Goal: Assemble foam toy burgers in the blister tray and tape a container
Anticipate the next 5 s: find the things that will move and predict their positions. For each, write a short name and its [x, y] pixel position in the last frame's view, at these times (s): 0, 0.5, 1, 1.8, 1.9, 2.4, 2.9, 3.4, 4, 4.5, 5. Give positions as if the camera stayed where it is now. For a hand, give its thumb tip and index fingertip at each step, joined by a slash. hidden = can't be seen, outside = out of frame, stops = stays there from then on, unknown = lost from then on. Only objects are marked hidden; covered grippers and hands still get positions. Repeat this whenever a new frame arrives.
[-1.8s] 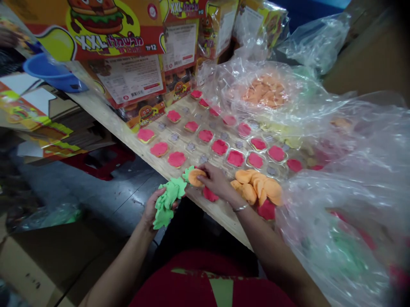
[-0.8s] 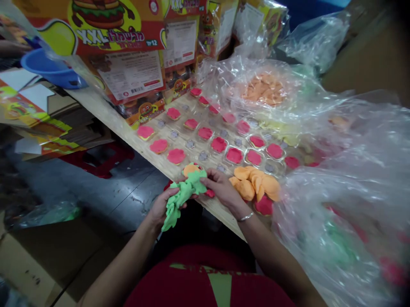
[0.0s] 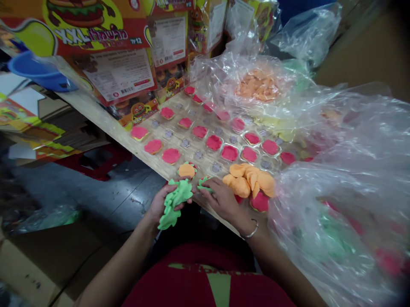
bunch of green foam lettuce: [174, 203] [168, 207] [163, 210] [153, 185] [154, 184] [151, 183] [149, 176] [148, 175] [134, 171] [139, 156] [135, 152]
green foam lettuce piece: hidden [191, 168] [165, 153] [160, 152] stops
green foam lettuce piece: hidden hidden hidden hidden hidden hidden hidden [153, 156] [147, 148] [151, 146] [151, 146]
right hand: [201, 190]/[198, 189] [191, 173]/[191, 170] [170, 158]/[170, 157] [163, 163]/[166, 161] [164, 161]/[166, 161] [152, 179]/[155, 173] [157, 168]/[154, 169] [152, 154]/[151, 155] [149, 144]/[146, 141] [145, 156]/[147, 154] [163, 148]/[156, 143]

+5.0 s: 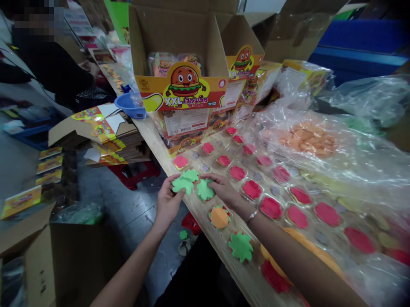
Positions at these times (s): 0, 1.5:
bunch of green foam lettuce: [182, 184] [183, 160]
left hand: [187, 188]/[179, 176] [186, 164]/[187, 157]

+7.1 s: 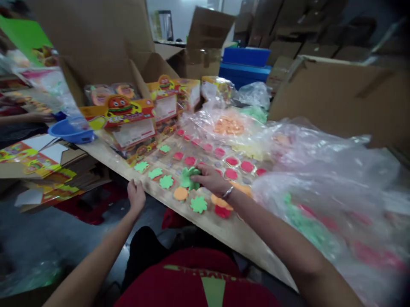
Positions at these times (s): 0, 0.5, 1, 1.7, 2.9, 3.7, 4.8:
green foam lettuce piece: [189, 177] [282, 233] [272, 243] [195, 195] [203, 210] [208, 179] [219, 170]
left hand: [140, 180]/[137, 178] [151, 177]/[147, 178] [155, 181]/[150, 179] [178, 188]/[177, 176] [177, 200]/[176, 185] [206, 180]/[205, 180] [305, 204]/[305, 207]
right hand: [191, 178]/[189, 175] [282, 235]/[280, 222] [269, 243]/[269, 227] [196, 198]/[199, 191] [201, 208]/[205, 201] [212, 180]/[211, 180] [307, 207]/[304, 208]

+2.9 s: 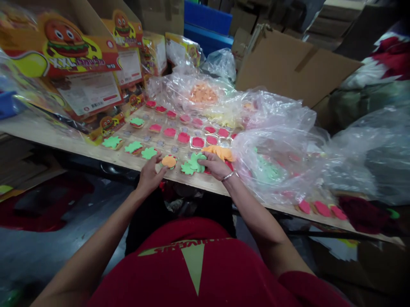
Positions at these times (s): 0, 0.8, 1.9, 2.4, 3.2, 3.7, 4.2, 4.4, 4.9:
green foam lettuce piece: [197, 162] [193, 144] [199, 137] stops
bunch of green foam lettuce: hidden hidden hidden [259, 152] [271, 141] [247, 131] [212, 127] [210, 129] [210, 134]
left hand: [167, 165]/[162, 153] [192, 143]/[190, 144] [267, 149]/[266, 152] [256, 155]/[256, 152] [269, 138]/[270, 139] [248, 126]/[241, 127] [211, 121]/[207, 122] [207, 124]/[204, 124] [209, 133]/[208, 131]
right hand: [196, 161]/[197, 158] [196, 145]/[195, 145] [268, 152]/[266, 154] [259, 156]/[260, 154] [274, 140]/[271, 138] [258, 124]/[251, 124] [217, 124]/[218, 127] [215, 123]/[217, 128] [216, 136]/[213, 135]

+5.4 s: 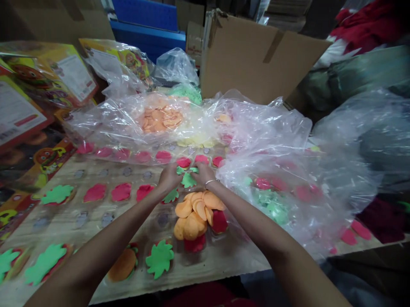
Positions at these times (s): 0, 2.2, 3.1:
bunch of green foam lettuce: [187, 175] [169, 179] hidden
green foam lettuce piece: hidden [200, 162] [194, 168]
right hand: [192, 173]/[191, 169] [202, 161]/[199, 158] [189, 164]/[188, 164]

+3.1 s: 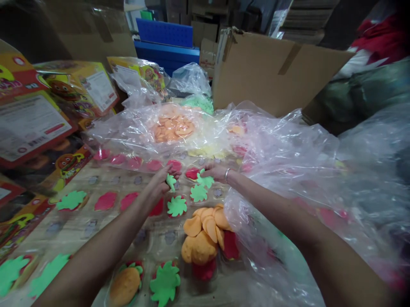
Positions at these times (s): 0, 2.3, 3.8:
green foam lettuce piece: [205, 180] hidden [218, 174]
green foam lettuce piece: hidden [181, 180] [200, 175]
right hand: [200, 176]/[199, 176] [179, 183]/[177, 181] [194, 201]/[194, 196]

